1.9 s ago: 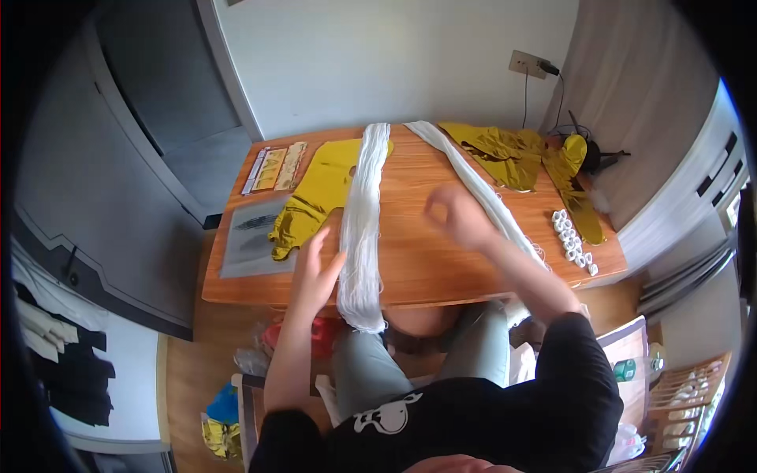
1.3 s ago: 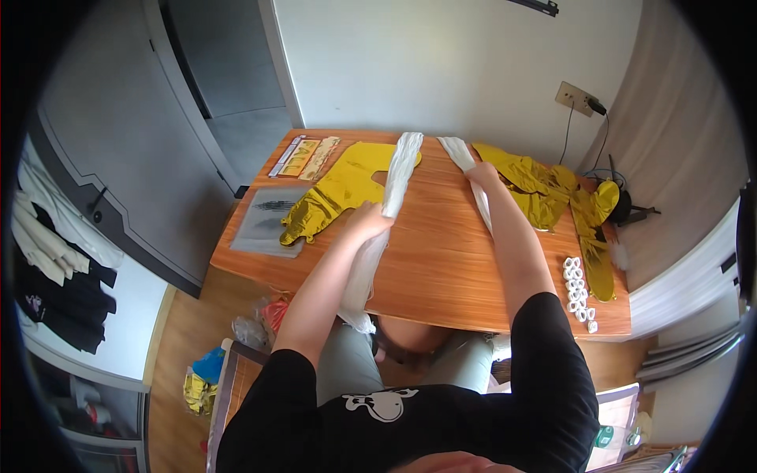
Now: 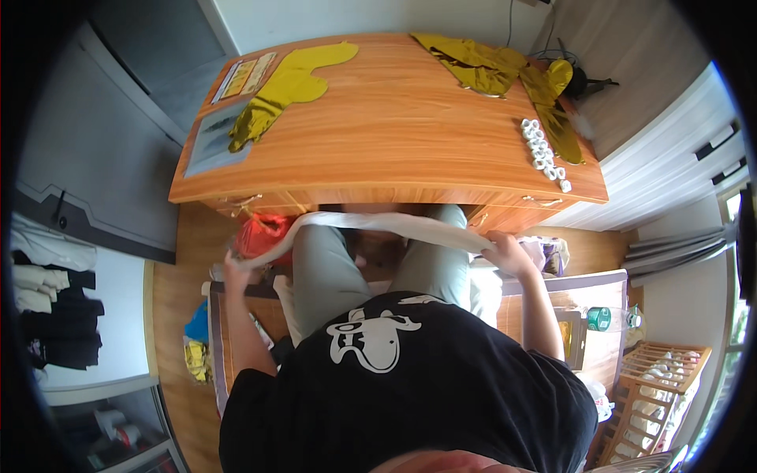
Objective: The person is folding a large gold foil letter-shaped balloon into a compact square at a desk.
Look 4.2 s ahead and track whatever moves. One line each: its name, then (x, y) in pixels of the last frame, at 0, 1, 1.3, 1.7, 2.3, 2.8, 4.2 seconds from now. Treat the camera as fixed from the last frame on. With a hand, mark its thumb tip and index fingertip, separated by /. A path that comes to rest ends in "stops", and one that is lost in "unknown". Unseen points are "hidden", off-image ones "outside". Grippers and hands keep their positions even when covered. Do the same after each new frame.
bundle of white strings: (373, 221) (403, 215) (440, 167) (477, 99) (561, 37) (376, 276) (387, 269)
left hand: (244, 260)/(232, 249) (246, 226)/(248, 213) (192, 183)/(191, 178) (131, 150)/(129, 126) (87, 146)/(98, 116) (272, 280)/(273, 271) (476, 98)/(463, 76)
right hand: (487, 252)/(485, 244) (525, 223)/(522, 218) (581, 191)/(578, 178) (639, 158)/(654, 125) unknown

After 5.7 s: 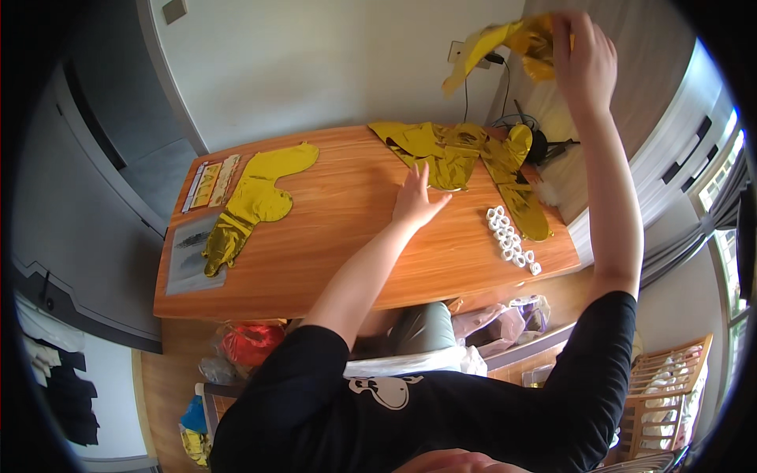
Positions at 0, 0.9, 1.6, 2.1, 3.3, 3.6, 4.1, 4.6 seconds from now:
gold foil letter A balloon: (520, 41) (427, 241) (346, 229) (316, 235) stops
gold foil letter F balloon: (255, 196) (255, 196) (255, 196) (248, 201) (327, 140) (360, 114) (385, 234) (379, 235)
left hand: (444, 194)/(422, 164) (349, 270)/(346, 269) (294, 220)/(280, 218) (224, 261)/(199, 252) (221, 272)/(212, 269) (225, 264)/(216, 259) (279, 270)/(276, 261) (287, 283)/(283, 272)
right hand: (555, 25)/(559, 25) (435, 155)/(444, 122) (395, 234)/(401, 218) (260, 238)/(259, 226) (369, 115)/(366, 125) (366, 138)/(356, 131) (393, 304)/(381, 295) (376, 299)/(373, 270)

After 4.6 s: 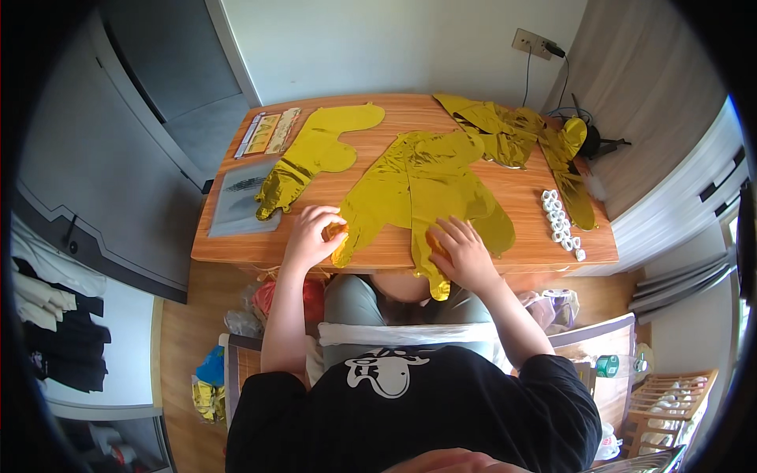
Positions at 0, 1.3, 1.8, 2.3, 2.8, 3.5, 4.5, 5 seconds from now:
gold foil letter F balloon: (440, 199) (437, 179) stops
gold foil letter L balloon: (567, 173) (567, 173) (583, 183) (592, 180) (591, 180) (593, 176) stops
left hand: (343, 234)/(340, 223) (409, 210)/(409, 207) (554, 217)/(555, 214) (570, 214)/(572, 204) (570, 209)/(572, 203) (576, 197)/(575, 192) (570, 201)/(568, 197) (575, 195)/(568, 186)
right hand: (432, 260)/(432, 231) (582, 218)/(584, 210) (576, 215)/(577, 213) (576, 212)/(577, 212) (577, 210)/(578, 211) (584, 207)/(582, 210) (589, 204)/(586, 208) (586, 205)/(587, 201)

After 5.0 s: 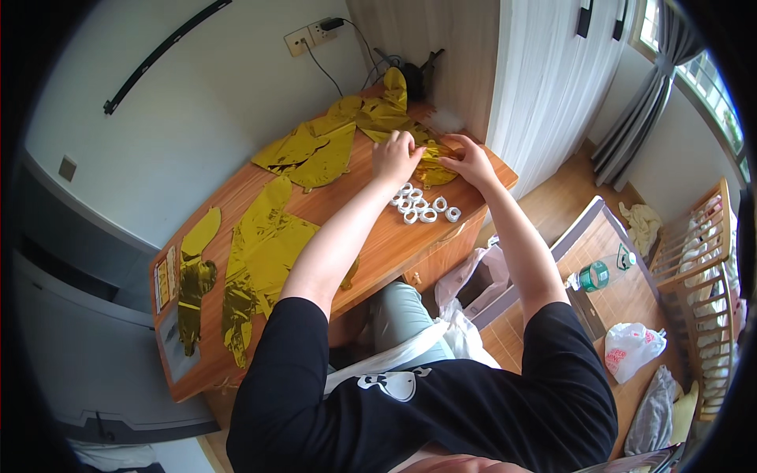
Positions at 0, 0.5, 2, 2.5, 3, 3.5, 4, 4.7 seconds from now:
gold foil letter L balloon: (402, 124) (404, 91) (289, 332) (276, 271) (294, 248) (288, 258) (289, 259) (281, 265)
left hand: (424, 150)/(411, 149) (435, 172)/(416, 154) (340, 391)/(323, 328) (248, 287)/(225, 260) (265, 238)/(245, 217) (270, 259)/(254, 234) (267, 261)/(247, 235) (254, 277)/(236, 245)
right hand: (441, 153)/(445, 145) (427, 65)/(433, 63) (313, 332)/(295, 319) (276, 200)/(283, 197) (294, 184)/(303, 183) (310, 234)/(298, 222) (313, 242)/(299, 224) (306, 249)/(293, 231)

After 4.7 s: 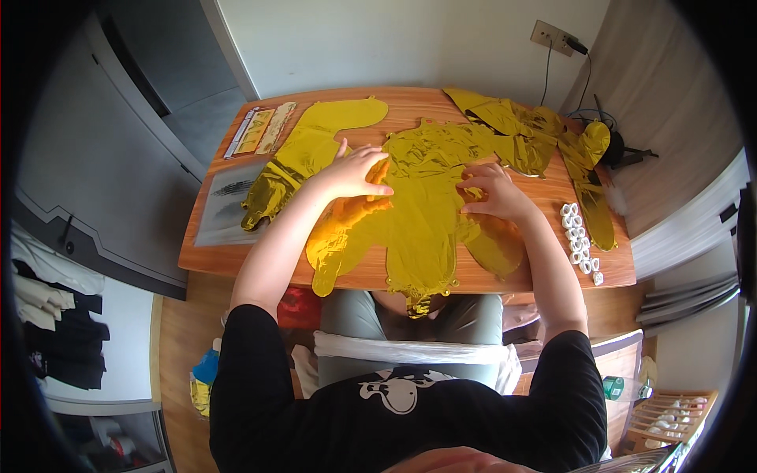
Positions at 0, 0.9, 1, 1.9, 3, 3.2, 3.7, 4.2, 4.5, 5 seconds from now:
left hand: (390, 198)/(384, 153) (400, 220)/(406, 170) unknown

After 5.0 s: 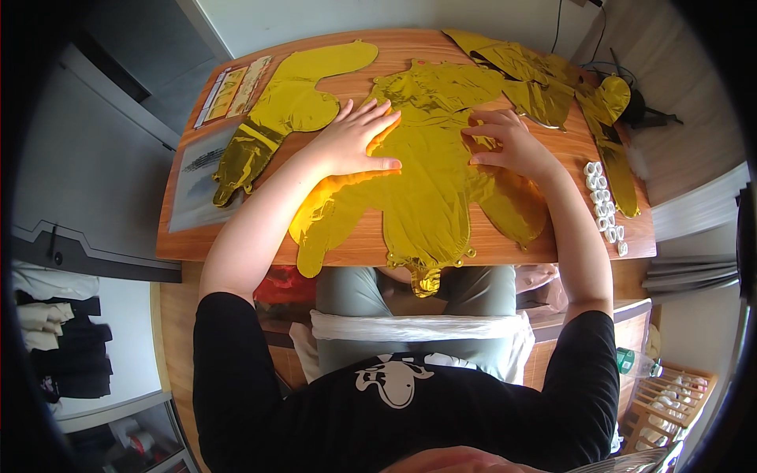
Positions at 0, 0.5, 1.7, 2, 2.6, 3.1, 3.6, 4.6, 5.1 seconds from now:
right hand: (475, 164)/(469, 131) (476, 163)/(469, 130) (477, 163)/(470, 131) (479, 123)/(474, 112) (473, 70)/(494, 77) (468, 75)/(485, 67) (454, 57)/(465, 51) (423, 77)/(426, 67) (410, 83)/(428, 60)

